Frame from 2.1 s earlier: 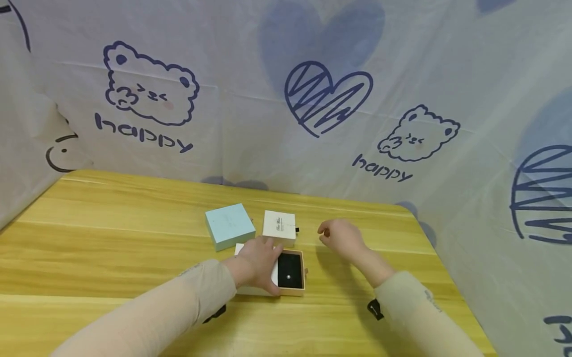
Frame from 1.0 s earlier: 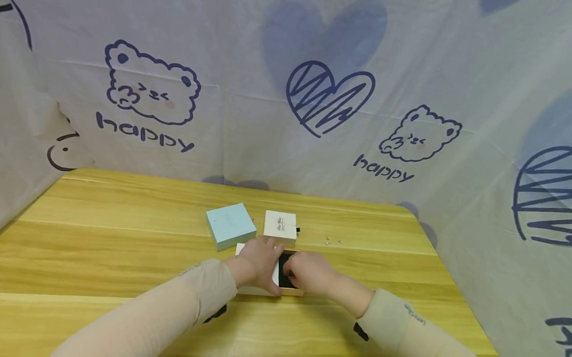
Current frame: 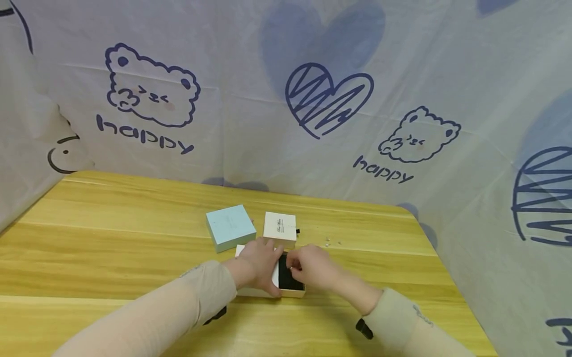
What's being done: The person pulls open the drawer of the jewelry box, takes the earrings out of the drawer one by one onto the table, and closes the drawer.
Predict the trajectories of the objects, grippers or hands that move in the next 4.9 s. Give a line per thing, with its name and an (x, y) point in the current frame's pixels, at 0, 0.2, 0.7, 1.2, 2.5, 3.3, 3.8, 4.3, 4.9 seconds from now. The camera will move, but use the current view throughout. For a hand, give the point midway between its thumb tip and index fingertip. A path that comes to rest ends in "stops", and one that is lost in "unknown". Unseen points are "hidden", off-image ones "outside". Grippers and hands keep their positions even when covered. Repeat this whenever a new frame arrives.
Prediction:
small stud earring: (290, 269) (299, 256) (333, 241) (336, 246) hidden (337, 248) stops
left hand: (278, 269) (279, 267) (279, 267) (280, 266) (280, 266) (259, 268) stops
right hand: (290, 265) (297, 253) (328, 237) (332, 243) (310, 244) (296, 266) stops

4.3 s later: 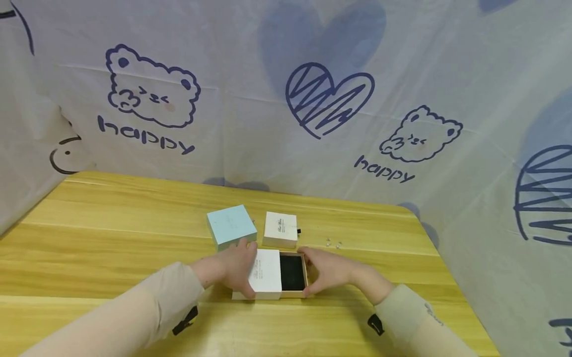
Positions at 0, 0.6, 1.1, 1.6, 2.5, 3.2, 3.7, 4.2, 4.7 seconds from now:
large white jewelry box with drawer: (266, 274) (267, 274) (266, 274) (264, 273) (262, 273) (266, 273) (277, 267) (282, 257) (284, 244)
small white jewelry box with black tab: (281, 229) (281, 229) (281, 229) (281, 229) (281, 229) (281, 229) (281, 229) (282, 224) (284, 214)
left hand: (255, 271) (258, 269) (259, 269) (259, 269) (260, 269) (262, 269) (271, 261) (274, 255) (268, 246)
right hand: (297, 265) (295, 264) (290, 266) (283, 269) (276, 268) (276, 266) (284, 264) (291, 254) (295, 247)

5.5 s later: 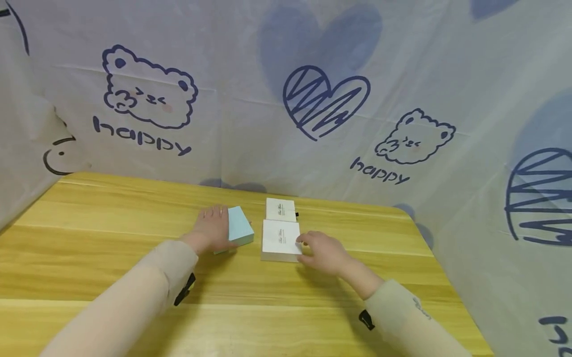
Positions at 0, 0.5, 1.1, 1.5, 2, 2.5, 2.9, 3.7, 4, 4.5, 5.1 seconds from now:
light blue jewelry box with drawer: (230, 227) (221, 254) (232, 269) (235, 271) (238, 272) (238, 272) (236, 270) (229, 266) stops
left hand: (233, 222) (219, 253) (240, 266) (243, 268) (245, 269) (245, 269) (240, 267) (227, 263) (235, 260) (244, 260) (245, 261)
right hand: (294, 246) (287, 265) (269, 270) (265, 270) (264, 270) (272, 271) (274, 268) (276, 264) (277, 263) (271, 246) (257, 257)

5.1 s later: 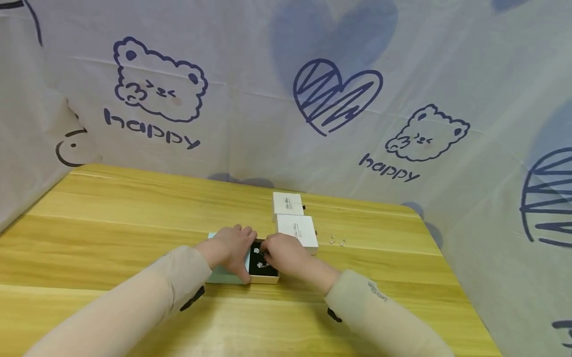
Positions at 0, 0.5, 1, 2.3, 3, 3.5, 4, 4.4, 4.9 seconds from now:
silver flower pearl earring: (258, 251) (258, 251) (263, 251) (334, 246) stops
right hand: (264, 252) (265, 251) (265, 245) (330, 243) (330, 245) (310, 224) (269, 257) (266, 262) (265, 260)

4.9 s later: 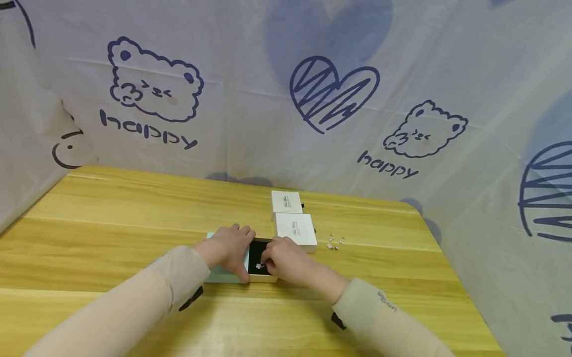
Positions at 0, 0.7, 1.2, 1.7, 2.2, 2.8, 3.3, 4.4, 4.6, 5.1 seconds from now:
silver flower pearl earring: (260, 265) (303, 239) (336, 243) (339, 250) (341, 253) stops
left hand: (251, 255) (252, 254) (251, 254) (251, 253) (251, 253) (252, 253) (251, 254) (247, 252) (238, 252) (233, 250)
right hand: (265, 259) (304, 237) (334, 241) (343, 246) (342, 248) (342, 248) (340, 241) (268, 253) stops

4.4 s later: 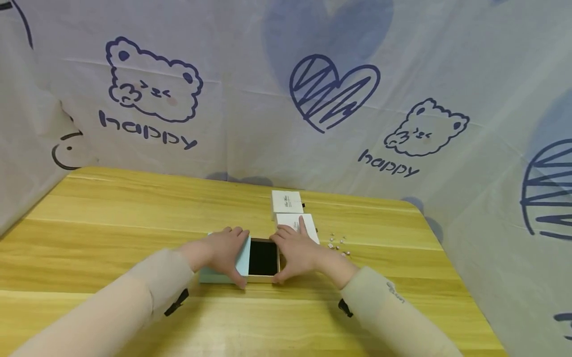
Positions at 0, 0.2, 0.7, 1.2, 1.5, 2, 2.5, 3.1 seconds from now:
light blue jewelry box with drawer: (236, 258) (235, 258) (235, 258) (230, 258) (230, 258) (233, 257) (236, 253) (242, 244)
left hand: (248, 253) (239, 252) (234, 250) (234, 252) (233, 252) (240, 250) (242, 250) (246, 238)

